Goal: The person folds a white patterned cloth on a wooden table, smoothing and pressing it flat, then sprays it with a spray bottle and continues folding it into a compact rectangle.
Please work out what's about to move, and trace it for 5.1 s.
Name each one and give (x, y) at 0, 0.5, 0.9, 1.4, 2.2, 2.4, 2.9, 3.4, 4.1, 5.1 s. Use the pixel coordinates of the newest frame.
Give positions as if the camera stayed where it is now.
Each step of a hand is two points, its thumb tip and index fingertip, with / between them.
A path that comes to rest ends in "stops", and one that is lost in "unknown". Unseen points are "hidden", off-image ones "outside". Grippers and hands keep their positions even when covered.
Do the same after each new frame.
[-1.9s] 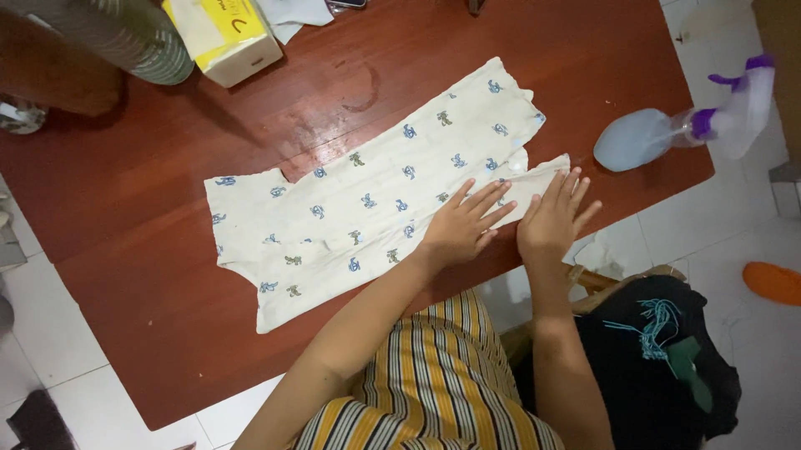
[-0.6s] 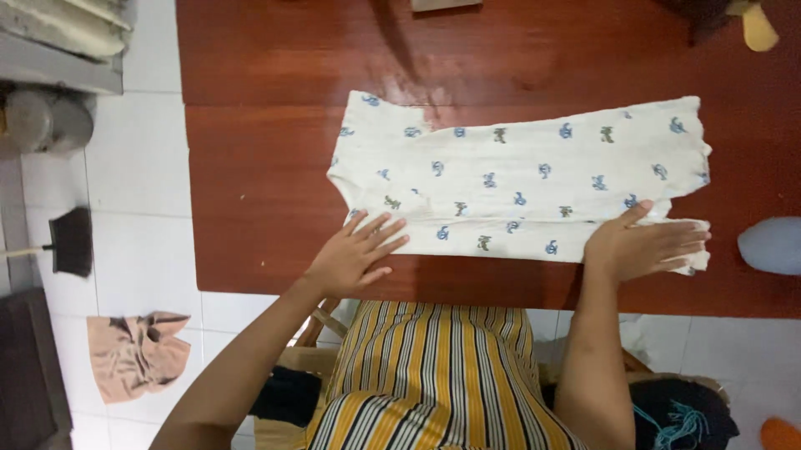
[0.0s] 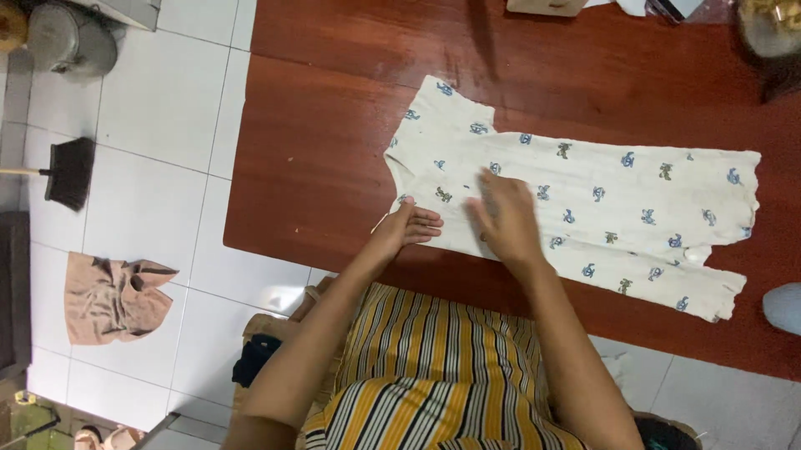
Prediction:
white patterned baby romper: (569, 206) (568, 213) (565, 211) (563, 214) (560, 218) (560, 218) (559, 219) (557, 239) stops
left hand: (409, 198)/(438, 215) (396, 185)/(436, 220) (426, 217)/(418, 215) (462, 247)/(464, 220) (461, 191)/(455, 146) (440, 137)/(424, 88) (424, 153)/(436, 139) (398, 220)/(419, 213) (422, 222)/(420, 213) (488, 205)/(465, 160)
right hand: (474, 201)/(487, 174) (442, 218)/(445, 214) (442, 254)/(432, 243) (460, 266)/(463, 236) (682, 234)/(700, 210) (684, 195)/(697, 157) (692, 201)/(705, 195) (696, 270)/(694, 255) (703, 281)/(706, 270) (636, 189)/(694, 211)

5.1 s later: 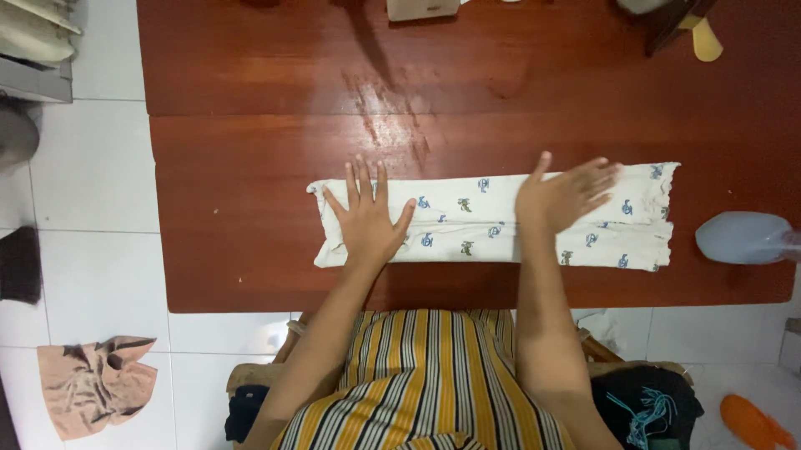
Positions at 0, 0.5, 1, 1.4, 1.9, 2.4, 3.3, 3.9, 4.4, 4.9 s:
spray bottle with purple nozzle: (757, 239) (757, 239) (757, 239) (757, 239) (757, 239) (757, 239) (800, 225) (562, 267) (714, 282) outside
left hand: (415, 202)/(381, 164) (410, 201)/(379, 161) (380, 230)/(378, 199) (321, 248)/(348, 229) (336, 202)/(329, 195) (383, 231)/(368, 194) (330, 250)/(307, 227) (321, 348)/(311, 331) (337, 336)/(325, 316) (439, 280)/(425, 257)
right hand: (549, 154)/(605, 162) (626, 154)/(671, 155) (416, 223)/(402, 200) (401, 236)/(385, 220) (392, 200)/(396, 191) (498, 224)/(499, 205) outside (526, 287)/(527, 274) (689, 266)/(695, 275) outside

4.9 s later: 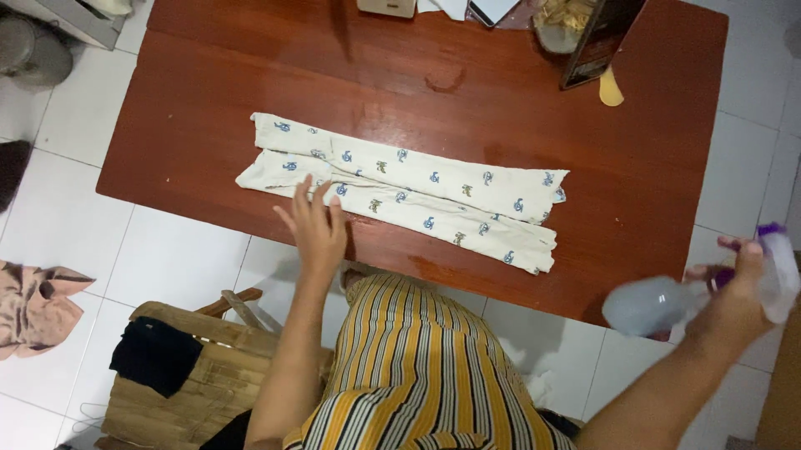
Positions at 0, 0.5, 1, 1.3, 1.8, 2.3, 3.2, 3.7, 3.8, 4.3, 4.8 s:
spray bottle with purple nozzle: (701, 294) (678, 231) (677, 234) (673, 250) stops
left hand: (331, 199)/(330, 183) (327, 225)/(323, 211) (434, 201)/(422, 162) (461, 218)/(454, 176) (391, 174)/(378, 141) (361, 165)/(340, 128) (508, 218)/(518, 206) (519, 272)/(536, 210) (514, 277)/(536, 209) (494, 234)/(531, 197) (543, 258)/(551, 210)
right hand: (750, 245)/(744, 242) (699, 199)/(734, 205) (688, 205)/(762, 219) (607, 259)/(656, 262) (460, 197)/(476, 170) (490, 196)/(505, 177) (540, 218)/(559, 203) (536, 221)/(556, 222) (537, 219)/(549, 219) (573, 214)/(560, 209) (563, 194)/(530, 184)

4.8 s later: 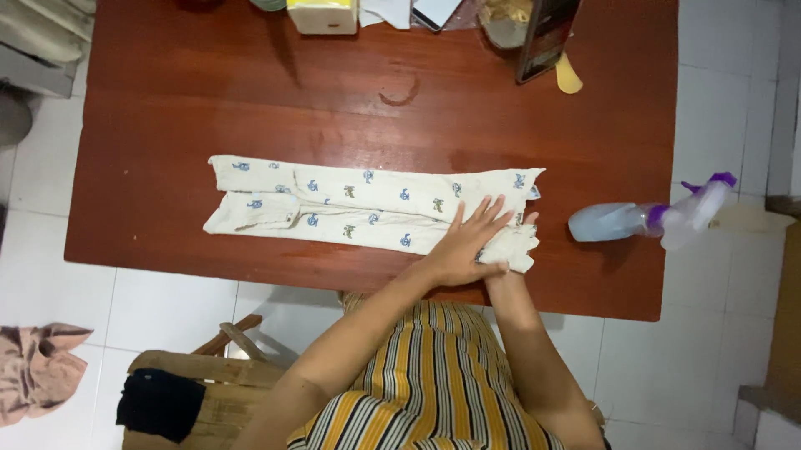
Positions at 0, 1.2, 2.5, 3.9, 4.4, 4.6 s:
white patterned baby romper: (376, 209) (264, 194) (293, 204) (297, 202) (299, 204) (291, 200)
left hand: (512, 263)/(515, 210) (257, 170)/(282, 141) (211, 183)/(227, 176) (232, 194)/(237, 184) (233, 213)/(239, 196) (227, 202)/(228, 189)
right hand: (525, 193)/(492, 185) (237, 210)/(240, 169) (338, 164)/(353, 171) (224, 215)/(230, 211) (225, 202)/(233, 198) (233, 202)/(240, 198)

